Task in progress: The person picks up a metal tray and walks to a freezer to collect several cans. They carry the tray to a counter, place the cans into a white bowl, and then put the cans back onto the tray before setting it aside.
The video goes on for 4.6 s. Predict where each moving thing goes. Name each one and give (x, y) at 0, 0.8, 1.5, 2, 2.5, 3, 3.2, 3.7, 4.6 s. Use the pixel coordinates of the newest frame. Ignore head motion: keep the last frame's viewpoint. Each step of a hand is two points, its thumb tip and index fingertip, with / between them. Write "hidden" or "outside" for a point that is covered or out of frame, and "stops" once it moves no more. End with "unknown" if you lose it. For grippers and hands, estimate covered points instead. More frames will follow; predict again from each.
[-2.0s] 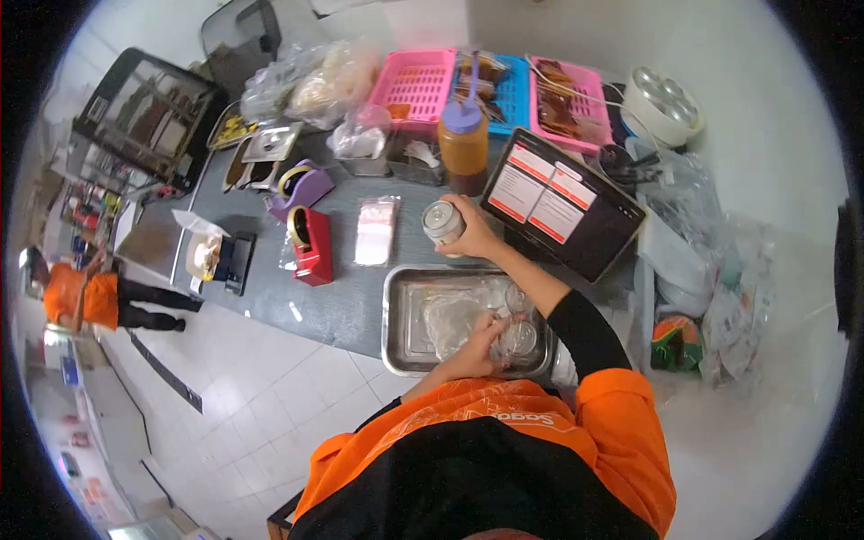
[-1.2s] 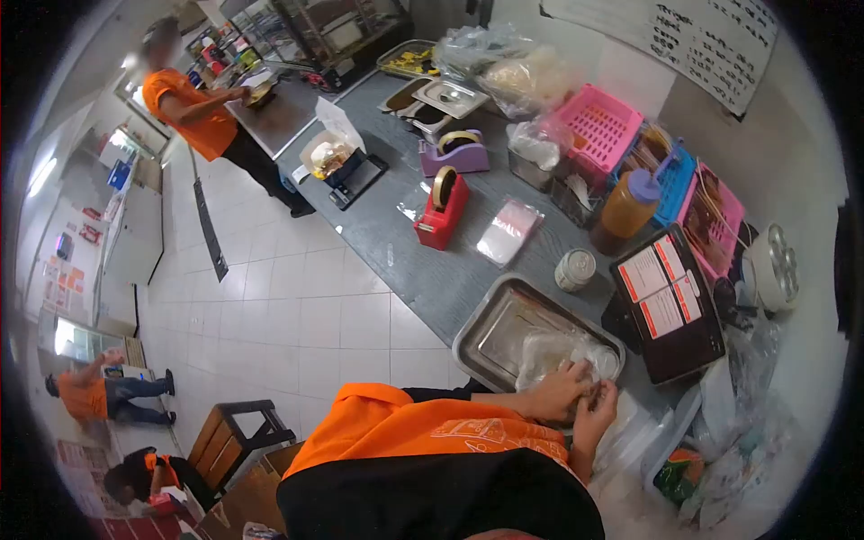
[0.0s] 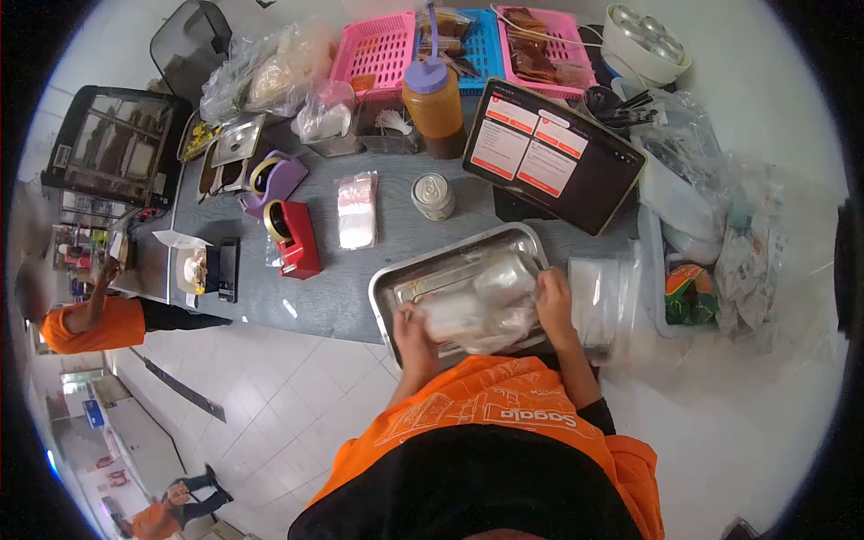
silver-topped drink can: (451, 317) (398, 219) stops
silver-topped drink can: (505, 281) (490, 289) (496, 304) (500, 313) (440, 315) (390, 152) (380, 154) stops
clear plastic bag: (491, 305) (493, 317) (500, 305) (507, 310) (551, 315) (640, 464) (603, 445) (574, 437) hidden
empty steel tray: (459, 297) (459, 297) (459, 297) (459, 297) (459, 297) (459, 297) (459, 297) (465, 278) (356, 375)
left hand: (426, 314)/(417, 309) (480, 314)/(478, 292) (512, 340)/(494, 310) (507, 340)/(493, 296) (442, 338)/(428, 283) (379, 172)/(382, 136) (371, 172)/(359, 141) (393, 310)/(380, 296) (358, 407)/(349, 411)
right hand: (546, 287)/(543, 280) (496, 281)/(501, 276) (501, 262)/(511, 261) (516, 270)/(510, 267) (613, 304)/(616, 293) (663, 481)/(664, 474) (625, 459)/(627, 453) (581, 430)/(582, 429) (418, 369)/(421, 370)

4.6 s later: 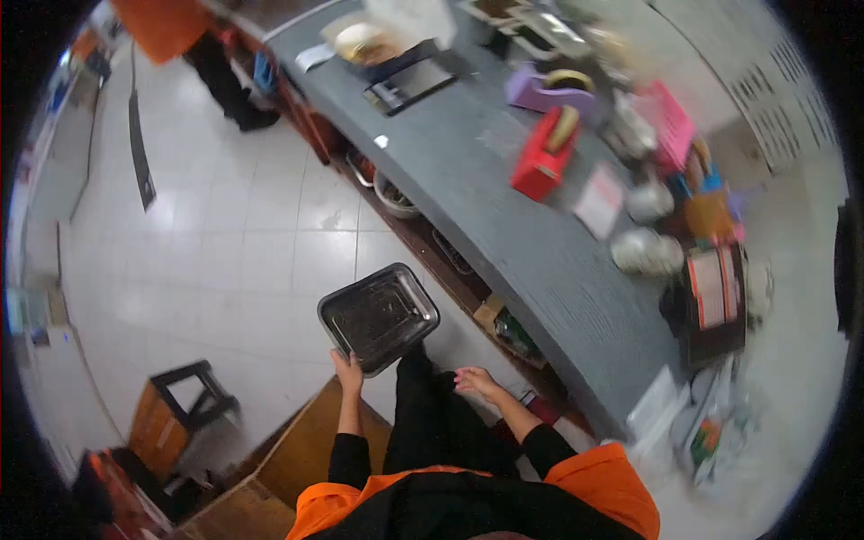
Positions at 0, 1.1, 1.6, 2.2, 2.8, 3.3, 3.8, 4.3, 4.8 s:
empty steel tray: (378, 317) (423, 299) hidden hidden hidden hidden hidden hidden hidden
steel tray for sauce packets: hidden (464, 267) (445, 273) stops
bunch of dark sauce packets: hidden (447, 270) (433, 274) (434, 274) (427, 276) (439, 266) (441, 261) (430, 267) (420, 292)
left hand: (351, 351)/(331, 345) (418, 309)/(413, 309) (419, 292)/(407, 284) (423, 285)/(417, 272) (423, 277)/(411, 269) (432, 269)/(419, 276) (437, 271)/(428, 274) (426, 267)/(421, 274) (418, 293)/(402, 280)
right hand: (461, 369)/(457, 371) (461, 298)/(476, 302) (452, 305)/(468, 302) (441, 279)/(450, 262) (440, 301)/(438, 289) (452, 264)/(460, 251) (448, 254)/(459, 241) (433, 277)/(441, 252) (418, 303)/(430, 280)

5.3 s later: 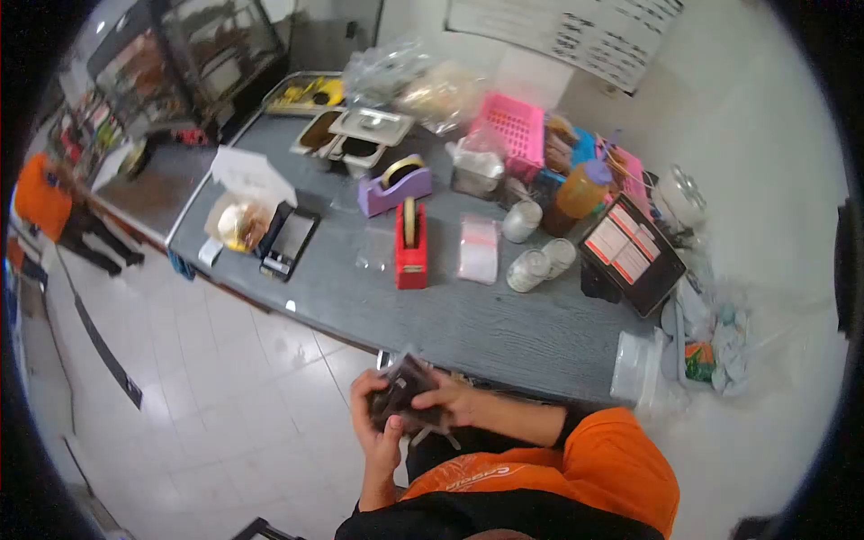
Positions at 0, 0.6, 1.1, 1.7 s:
bunch of dark sauce packets: (408, 396) (651, 114) (568, 177) (584, 155)
small white paper scrap: (290, 305) (349, 329) hidden hidden
left hand: (401, 417)/(370, 378) (405, 298)/(395, 284) (412, 306)/(403, 299) (386, 319)/(374, 310)
right hand: (414, 404)/(395, 371) (652, 114)/(647, 113) (586, 186)/(561, 157) (615, 148)/(618, 121)

